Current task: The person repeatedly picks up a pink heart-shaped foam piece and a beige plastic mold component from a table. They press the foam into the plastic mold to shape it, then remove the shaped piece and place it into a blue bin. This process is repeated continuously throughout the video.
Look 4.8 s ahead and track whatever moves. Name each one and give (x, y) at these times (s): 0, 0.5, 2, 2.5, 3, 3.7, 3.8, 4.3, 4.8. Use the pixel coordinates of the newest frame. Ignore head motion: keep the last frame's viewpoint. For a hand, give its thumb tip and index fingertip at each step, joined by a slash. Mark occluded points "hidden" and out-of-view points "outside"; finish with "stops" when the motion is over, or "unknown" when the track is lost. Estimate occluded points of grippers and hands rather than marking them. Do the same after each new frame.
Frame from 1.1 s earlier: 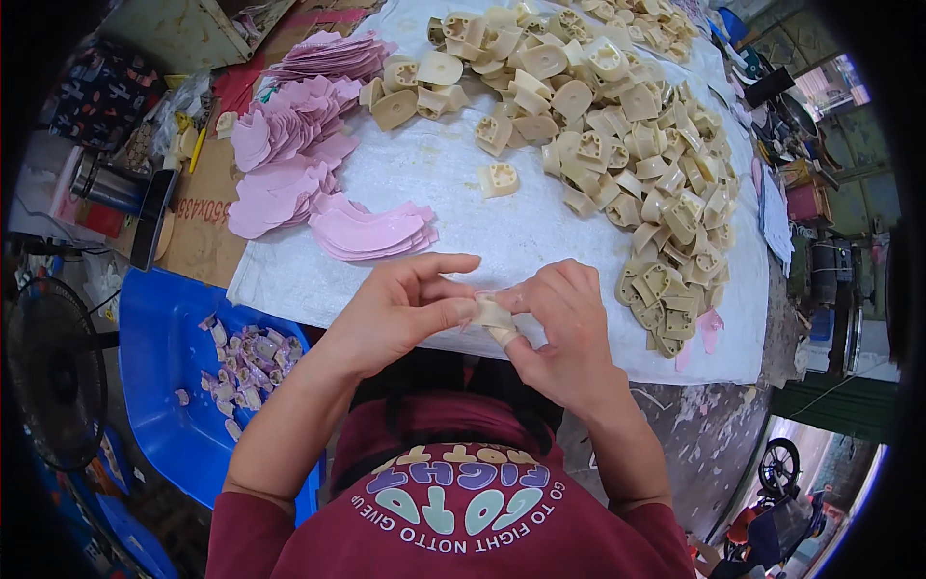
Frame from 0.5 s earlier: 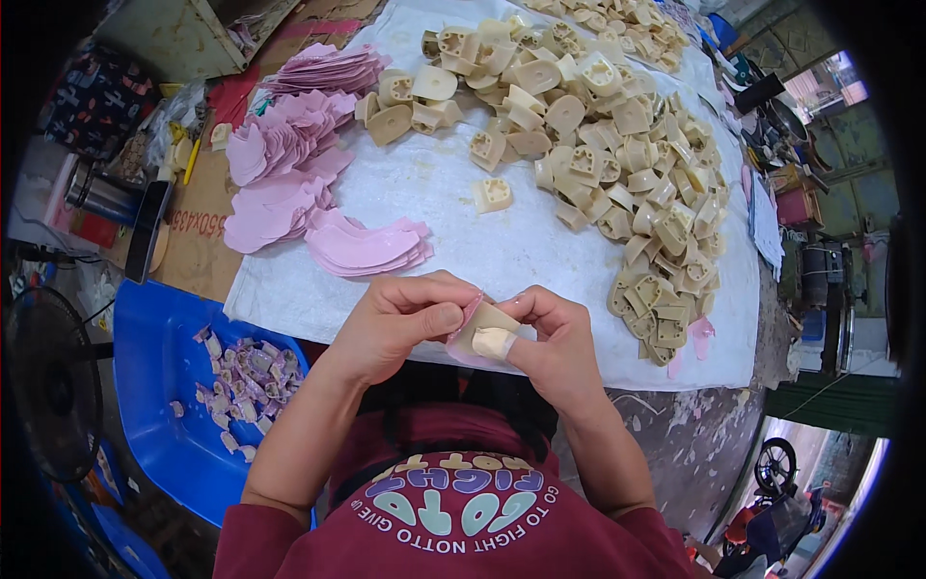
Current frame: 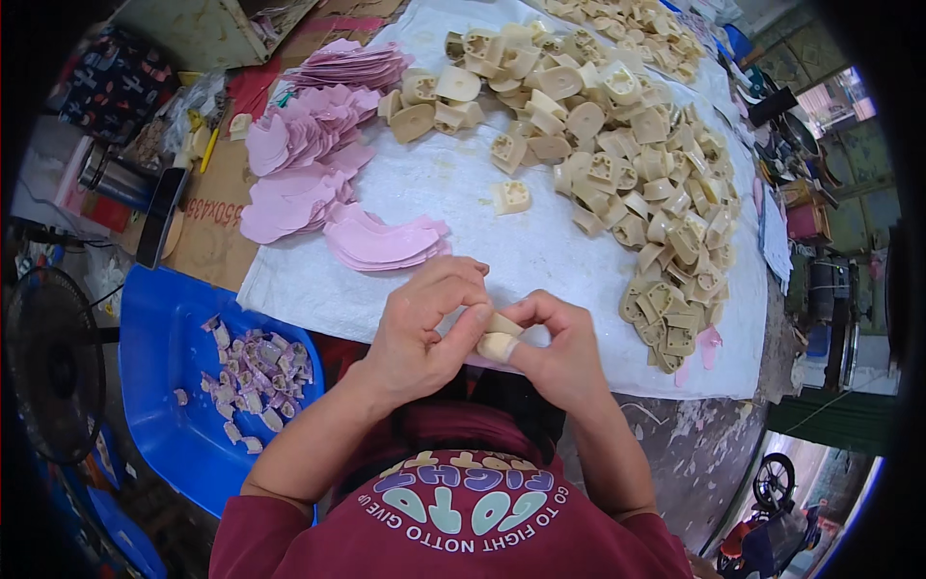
beige plastic heel-shaped mold: (501, 326) (514, 362) (506, 352) (521, 365) (504, 335) (503, 318) (503, 320) (503, 337) (500, 332)
pink glittery foam piece: (504, 339) (537, 339) (539, 357) (545, 331) (539, 325) (527, 350) (513, 332) (521, 344) (501, 355)
left hand: (484, 318)/(491, 309) (490, 381)/(500, 370) (490, 369)/(495, 368) (506, 378)/(508, 373) (481, 349)/(496, 344) (490, 342)/(502, 330) (488, 340)/(503, 326) (501, 340)/(494, 320) (494, 338)/(495, 324)
right hand: (496, 341)/(502, 329) (562, 353)/(540, 319) (581, 407)/(543, 283) (564, 328)/(529, 316) (558, 333)/(525, 309) (518, 345)/(525, 315) (511, 346)/(520, 319) (528, 345)/(530, 310) (520, 332)/(520, 322)

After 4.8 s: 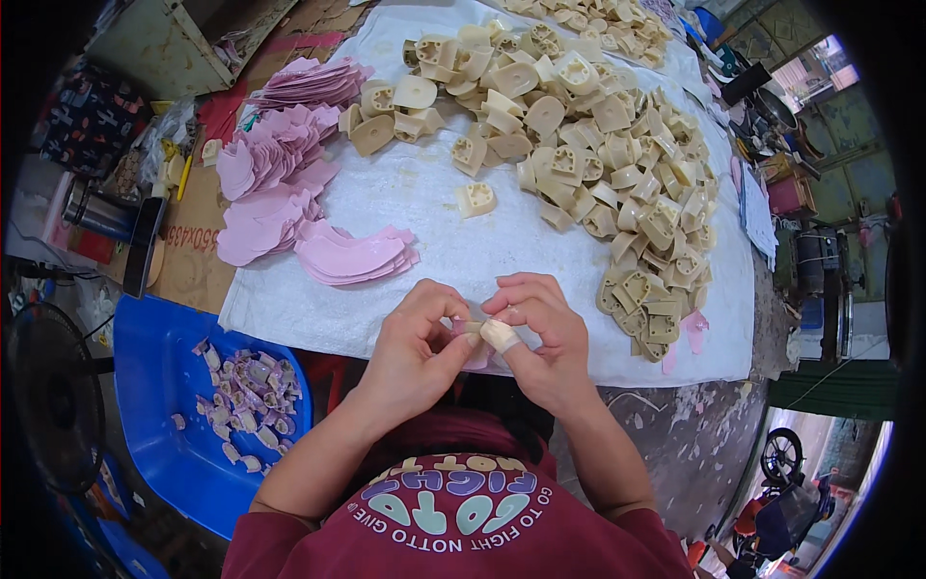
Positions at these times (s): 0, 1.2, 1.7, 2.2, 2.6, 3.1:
beige plastic heel-shaped mold: (475, 334) (452, 328) (469, 330) (476, 333) (484, 351) (491, 326)
pink glittery foam piece: (477, 358) (457, 360) (449, 316) (470, 353) (472, 361) (487, 342)
left hand: (469, 341)/(469, 326) (441, 286)/(448, 254) (455, 317)/(451, 256) (478, 371)/(487, 259) (453, 364)/(478, 313) (484, 337)/(473, 304)
right hand: (494, 333)/(493, 323) (468, 314)/(449, 286) (460, 351)/(456, 297) (506, 327)/(488, 290) (504, 334)/(488, 320) (515, 304)/(496, 286)

